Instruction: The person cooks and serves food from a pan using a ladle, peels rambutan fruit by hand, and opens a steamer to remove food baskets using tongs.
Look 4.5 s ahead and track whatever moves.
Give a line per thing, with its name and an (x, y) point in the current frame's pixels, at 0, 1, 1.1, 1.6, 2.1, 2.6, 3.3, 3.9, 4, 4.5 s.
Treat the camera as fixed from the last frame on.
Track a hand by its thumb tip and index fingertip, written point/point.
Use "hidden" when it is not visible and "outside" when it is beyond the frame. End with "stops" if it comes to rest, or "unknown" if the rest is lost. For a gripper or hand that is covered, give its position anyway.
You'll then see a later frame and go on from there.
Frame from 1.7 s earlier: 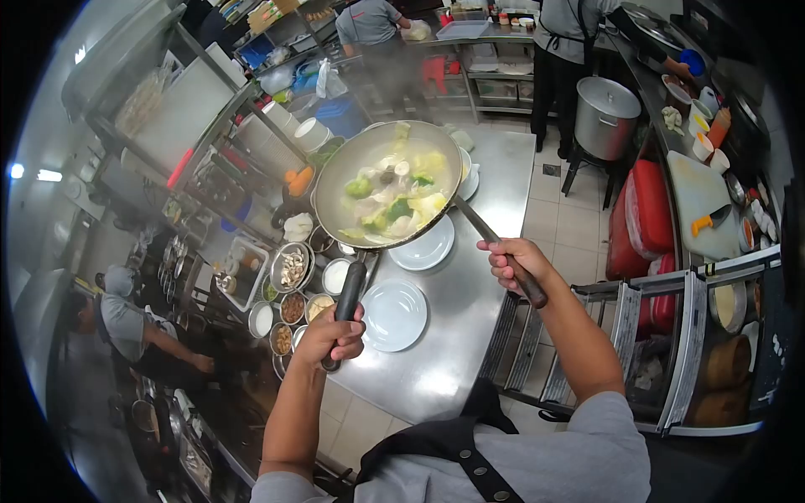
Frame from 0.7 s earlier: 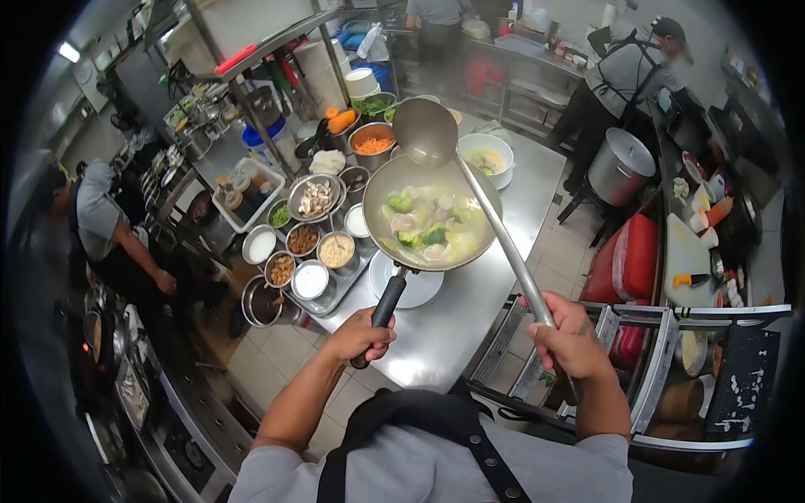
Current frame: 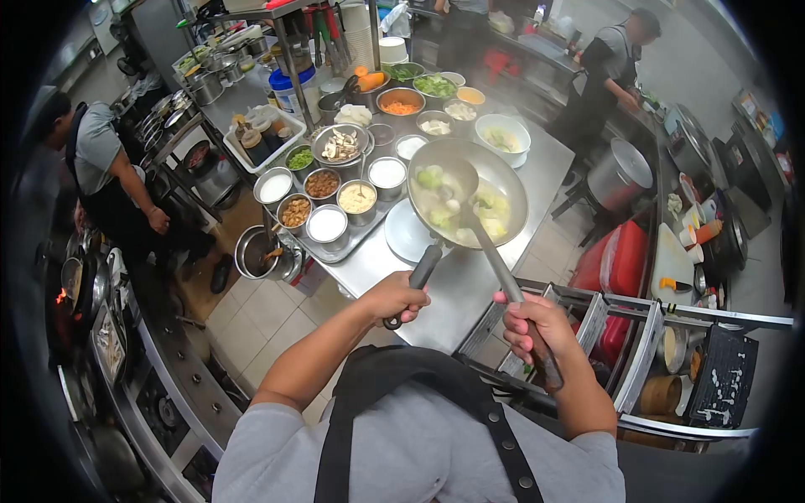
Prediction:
metal frying pan with black handle: (465, 197) (472, 158) (475, 151) (479, 160) (466, 164) (460, 173) (472, 181) (473, 157) stops
long metal ladle with wooden handle: (491, 254) (551, 178) (558, 164) (541, 150) (532, 177) (513, 243) (513, 230) (556, 160) (557, 155) (542, 169)
left hand: (426, 301)/(419, 293) (452, 258)/(444, 252) (457, 247)/(450, 242) (456, 253)/(449, 246) (440, 262)/(434, 255) (436, 269)/(429, 264) (444, 279)/(437, 273) (458, 245)/(450, 241) (457, 247)/(450, 241) (450, 252)/(442, 246)
right hand: (516, 306)/(500, 300) (585, 205)/(565, 200) (590, 189)/(572, 184) (543, 166)/(543, 172) (550, 238)/(548, 233) (539, 287)/(523, 282) (553, 263)/(530, 259) (586, 183)/(569, 180) (580, 171)/(566, 170) (543, 199)/(547, 196)

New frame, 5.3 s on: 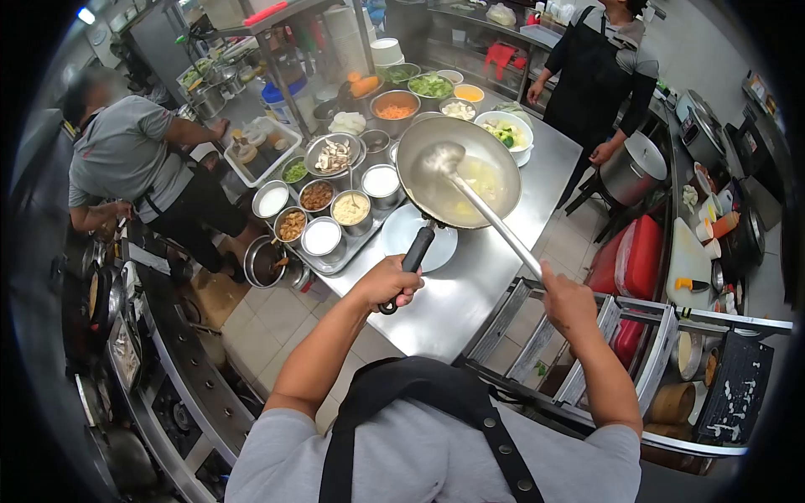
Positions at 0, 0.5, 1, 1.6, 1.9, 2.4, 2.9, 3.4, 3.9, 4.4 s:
metal frying pan with black handle: (457, 177) (450, 180) (446, 182) (444, 187) (442, 184) (445, 184) (451, 186) (449, 179) stops
long metal ladle with wooden handle: (497, 224) (500, 238) (532, 220) (490, 268) (476, 260) (477, 266) (487, 253) (541, 189) (537, 161) (543, 174)
left hand: (420, 285)/(415, 276) (411, 291)/(405, 281) (407, 295)/(401, 286) (417, 293)/(410, 286) (418, 288)/(411, 284) (424, 287)/(416, 280) (425, 292)/(419, 286) (427, 286)/(421, 281) (422, 294)/(416, 289) (419, 295)/(413, 287)
right hand: (551, 295)/(548, 265) (568, 326)/(564, 290) (563, 304)/(561, 280) (529, 331)/(510, 323) (507, 344)/(494, 330) (500, 363)/(492, 342) (550, 306)/(515, 301) (582, 222)/(554, 218) (538, 184)/(539, 189) (548, 229)/(543, 219)

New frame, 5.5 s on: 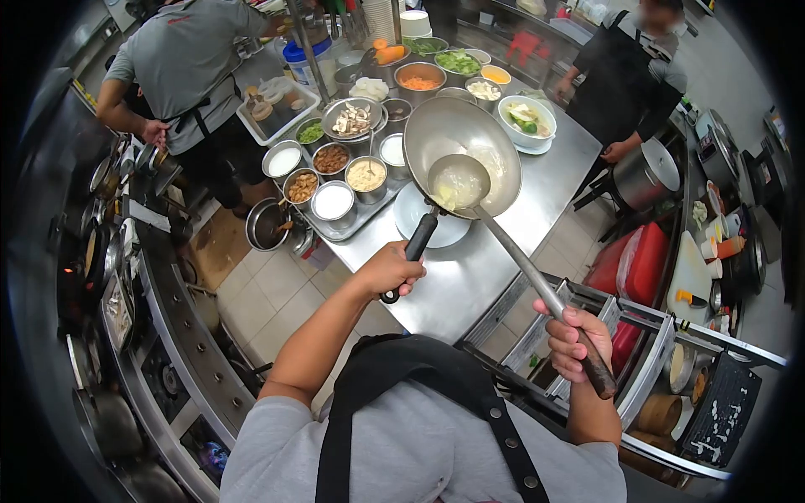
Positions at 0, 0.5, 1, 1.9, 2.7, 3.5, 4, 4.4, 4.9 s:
metal frying pan with black handle: (460, 163) (461, 169) (442, 180) (437, 173) (426, 167) (433, 180) (284, 271) (179, 439) outside
long metal ladle with wooden handle: (513, 250) (561, 195) (581, 150) (578, 147) (525, 232) (577, 153) (541, 148) (226, 376) (189, 495)
left hand: (423, 273)/(417, 264) (428, 281)/(422, 273) (412, 320)/(406, 309) (414, 317)/(405, 309) (409, 302)/(400, 293) (414, 333)/(406, 323) (333, 425)/(323, 416) outside outside
right hand: (573, 311)/(541, 304) (610, 242)/(580, 234) (592, 157)/(581, 159) (587, 218)/(578, 204) (590, 284)/(564, 281) (583, 167)/(575, 171) (538, 220)/(538, 210) (355, 466)/(338, 425) outside

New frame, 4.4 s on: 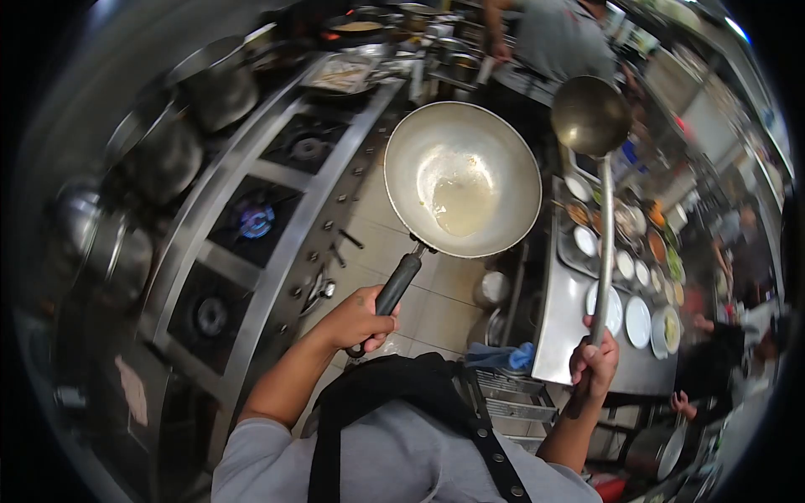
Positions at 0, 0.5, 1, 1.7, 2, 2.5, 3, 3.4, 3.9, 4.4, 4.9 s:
metal frying pan with black handle: (460, 184) (236, 194) (110, 362) (81, 446) (77, 417) (140, 262) (236, 204) (243, 202) stops
long metal ladle with wooden handle: (606, 233) (312, 197) (219, 233) (147, 284) (155, 188) (151, 95) (155, 119) (149, 113) stops
stove gas valve handle: (337, 255) (337, 255) (337, 255) (337, 255) (337, 255) (337, 255) (337, 255) (337, 255) (318, 270) (311, 269) (315, 286)
left hand: (397, 328)/(393, 314) (251, 346)/(243, 336) (171, 416)/(168, 416) (133, 477)/(130, 483) (130, 444)/(130, 444) (196, 339)/(191, 337) (255, 270)/(255, 269) (264, 260)/(266, 263) (269, 273)/(268, 273) (269, 278)/(266, 277) (273, 277)/(274, 277)
right hand: (590, 346)/(585, 321) (380, 300)/(370, 275) (265, 279)/(258, 270) (159, 324)/(158, 316) (154, 225)/(151, 224) (159, 104)/(161, 99) (162, 108)/(164, 104) (316, 215)/(319, 222) (315, 258)/(311, 260) (312, 257)/(308, 258) (383, 308)/(385, 319)

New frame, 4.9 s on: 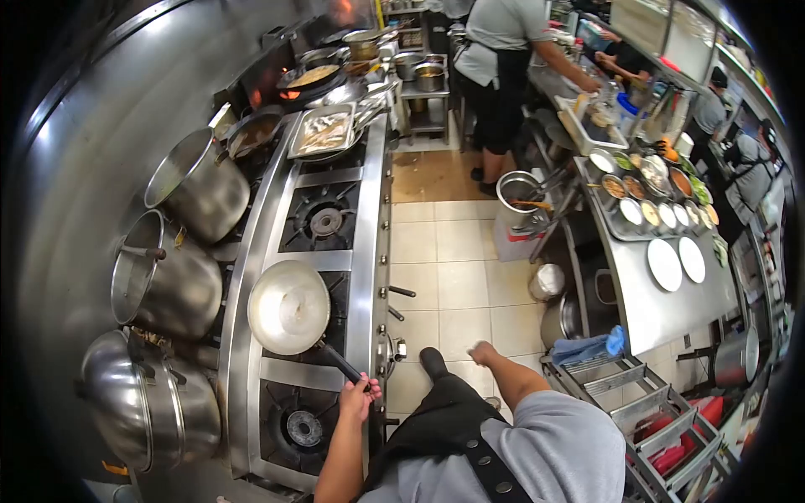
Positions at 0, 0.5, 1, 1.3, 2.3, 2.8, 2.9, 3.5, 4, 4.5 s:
handful of greenish rambutans: hidden hidden (647, 290) (647, 290) (647, 290) (648, 281) (647, 284) (645, 294) (645, 302) (646, 308)
left hand: (365, 376)/(365, 375) (415, 409)/(414, 409) (446, 421)/(445, 424) (456, 407)/(455, 406) (449, 413)/(447, 414) (438, 423)/(435, 426) (440, 426)/(436, 429) (479, 397)/(470, 395) (618, 326)/(616, 315) (641, 285)/(650, 263)
right hand: (469, 350)/(474, 359) (536, 415)/(537, 411) (581, 394)/(581, 400) (584, 388)/(584, 391) (628, 326)/(652, 306) (629, 282)/(645, 255) (630, 286)/(644, 260) (641, 302)/(656, 283) (645, 312)/(655, 292) (645, 313)/(656, 297)

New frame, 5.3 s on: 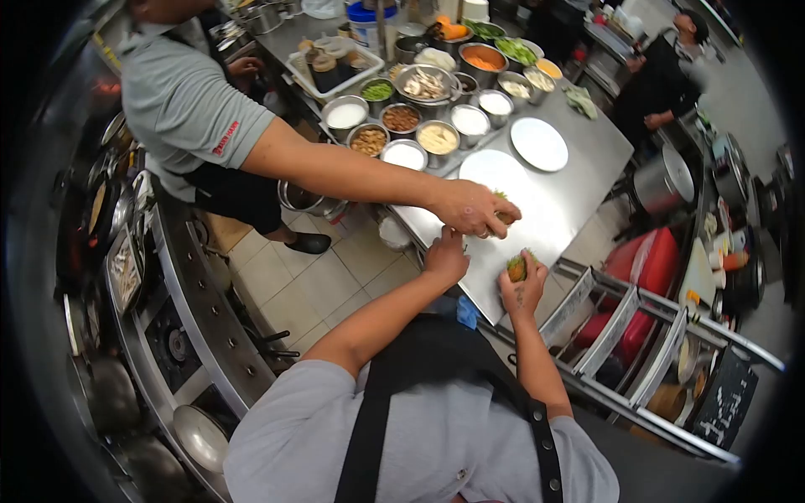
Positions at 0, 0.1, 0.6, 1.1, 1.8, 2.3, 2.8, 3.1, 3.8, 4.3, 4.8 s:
handful of greenish rambutans: (517, 268) (525, 271) (532, 255) (496, 230) (492, 234) (502, 253) (475, 286) (445, 305) (522, 269) stops
handful of red-green rambutans: (453, 239) (457, 238) (489, 227) (476, 246) (434, 285) (405, 357) (441, 312) (405, 322) (487, 278) (499, 261) (498, 264)
left hand: (468, 258)/(458, 233) (466, 264)/(455, 236) (479, 255)/(469, 206) (471, 266)/(475, 234) (440, 300)/(435, 272) (416, 361)/(403, 336) (450, 310)/(445, 283) (418, 324)/(421, 292) (491, 278)/(492, 256) (505, 272)/(499, 247) (504, 272)/(500, 248)
right hand: (507, 274)/(524, 253) (513, 275)/(532, 256) (521, 257)/(544, 237) (488, 241)/(501, 216) (491, 256)/(491, 234) (501, 272)/(499, 251) (469, 296)/(471, 273) (432, 317)/(440, 291) (507, 277)/(520, 261) stops

